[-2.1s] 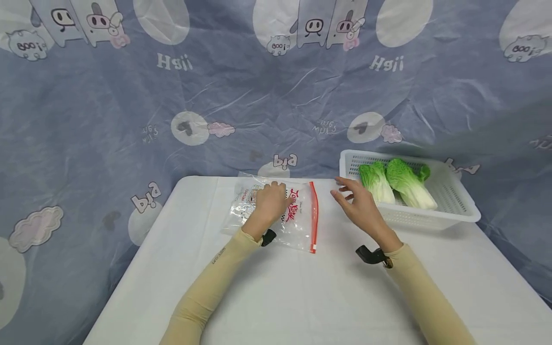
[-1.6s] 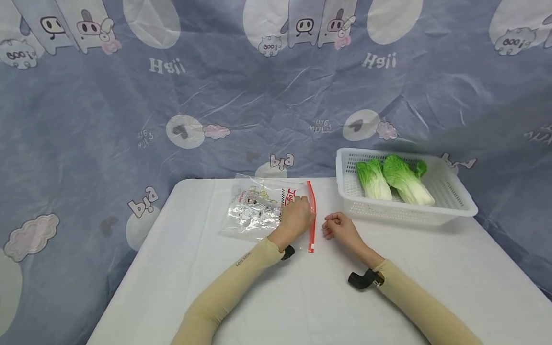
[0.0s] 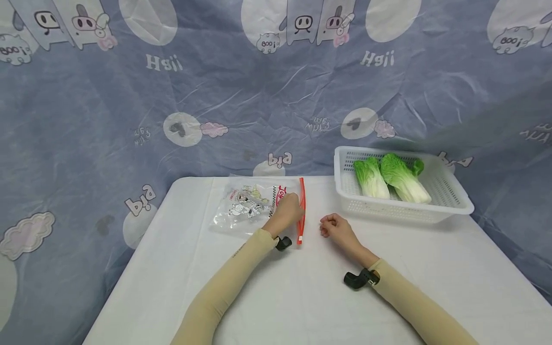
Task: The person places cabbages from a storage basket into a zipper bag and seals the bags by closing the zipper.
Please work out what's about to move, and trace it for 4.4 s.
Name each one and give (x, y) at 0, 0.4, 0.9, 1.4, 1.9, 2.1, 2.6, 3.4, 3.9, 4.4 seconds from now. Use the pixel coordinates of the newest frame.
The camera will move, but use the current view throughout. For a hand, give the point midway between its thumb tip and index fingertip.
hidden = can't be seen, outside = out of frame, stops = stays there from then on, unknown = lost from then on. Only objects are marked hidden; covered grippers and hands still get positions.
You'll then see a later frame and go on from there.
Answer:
clear zipper bag with red seal: (260, 208) (261, 207) (258, 205) (257, 205) (248, 201) (245, 198) (241, 200) (240, 203) stops
left hand: (305, 212) (309, 212) (300, 198) (294, 196) (280, 177) (272, 174) (259, 168) (266, 176) (269, 179) (271, 181)
right hand: (330, 223) (329, 223) (328, 222) (310, 212) (293, 199) (288, 198) (287, 205) (288, 205) (318, 181) (363, 173)

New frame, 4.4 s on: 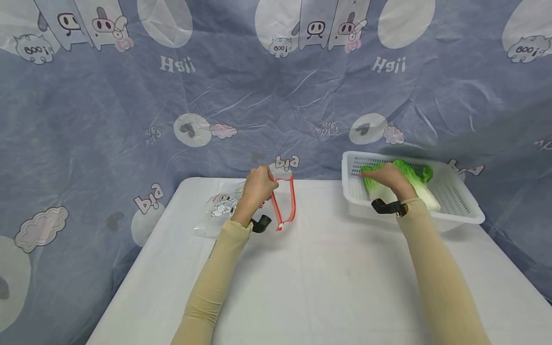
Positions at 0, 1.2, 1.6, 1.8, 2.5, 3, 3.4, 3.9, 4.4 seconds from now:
green and white cabbage: (378, 184) (376, 182) (375, 181) (375, 182) (367, 184) (367, 180) (377, 166) (389, 152) (342, 165)
right hand: (372, 178) (387, 190) (388, 191) (391, 188) (385, 191) (384, 189) (387, 176) (398, 157) (344, 173)

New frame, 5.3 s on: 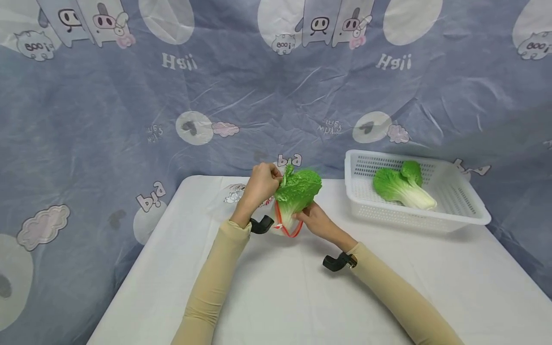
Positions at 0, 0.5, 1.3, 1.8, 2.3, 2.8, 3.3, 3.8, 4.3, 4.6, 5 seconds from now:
clear zipper bag with red seal: (256, 204) (259, 208) (260, 210) (263, 209) (274, 209) (278, 204) (291, 202) (297, 195) (298, 187) stops
green and white cabbage: (295, 196) (291, 205) (286, 208) (285, 211) (284, 212) (288, 206) (295, 204) (295, 199) (298, 196) (301, 201) (303, 208)
left hand: (288, 180) (292, 184) (287, 183) (297, 187) (296, 184) (292, 177) (296, 219) (293, 200) (285, 169) (279, 162) (284, 162)
right hand: (300, 204) (297, 207) (292, 207) (296, 213) (317, 206) (321, 186) (339, 174) (340, 173) (339, 170) (342, 164) (342, 164)

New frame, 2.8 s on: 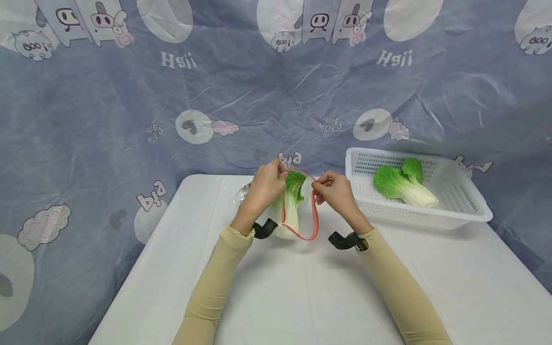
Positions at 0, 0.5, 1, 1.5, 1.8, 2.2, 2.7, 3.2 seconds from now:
clear zipper bag with red seal: (279, 203) (292, 201) (297, 193) (298, 186) (298, 185) (299, 188) (283, 181) (274, 204)
green and white cabbage: (288, 205) (295, 203) (296, 197) (298, 194) (302, 199) (304, 206) (274, 196) (271, 210)
left hand: (292, 176) (297, 217) (294, 198) (285, 168) (279, 160) (284, 161) (267, 152) (272, 198)
right hand: (322, 185) (339, 172) (340, 171) (339, 168) (342, 163) (342, 163) (330, 167) (319, 177)

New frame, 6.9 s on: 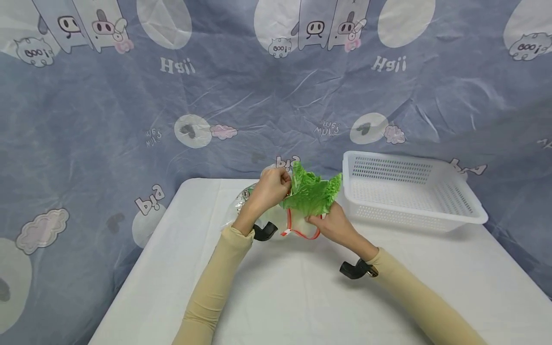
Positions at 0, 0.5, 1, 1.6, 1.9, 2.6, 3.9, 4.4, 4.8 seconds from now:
clear zipper bag with red seal: (271, 210) (268, 210) (266, 209) (264, 205) (263, 204) (271, 202) (308, 206) (316, 201) (320, 193)
green and white cabbage: (260, 208) (260, 204) (259, 203) (257, 194) (255, 194) (261, 190) (320, 227) (321, 224) (321, 217)
green and white cabbage: (309, 197) (302, 205) (298, 210) (296, 209) (294, 207) (296, 211) (308, 196) (319, 192) (323, 184)
left hand: (296, 184) (300, 185) (302, 187) (299, 190) (297, 187) (304, 191) (296, 178) (294, 205) (301, 186)
right hand: (315, 205) (307, 210) (302, 209) (300, 209) (299, 211) (304, 203) (341, 177) (353, 169) (358, 172)

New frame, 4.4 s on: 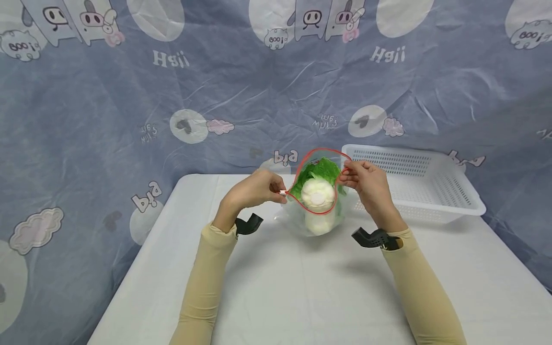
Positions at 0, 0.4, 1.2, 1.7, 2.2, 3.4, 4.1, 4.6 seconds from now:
green and white cabbage: (320, 219) (320, 213) (310, 207) (309, 211) (307, 214) (305, 208) (304, 211) (305, 213)
green and white cabbage: (317, 188) (321, 180) (314, 173) (313, 178) (311, 181) (314, 175) (312, 178) (311, 180)
left hand: (292, 201) (299, 182) (284, 157) (290, 163) (294, 169) (287, 156) (290, 165) (291, 174)

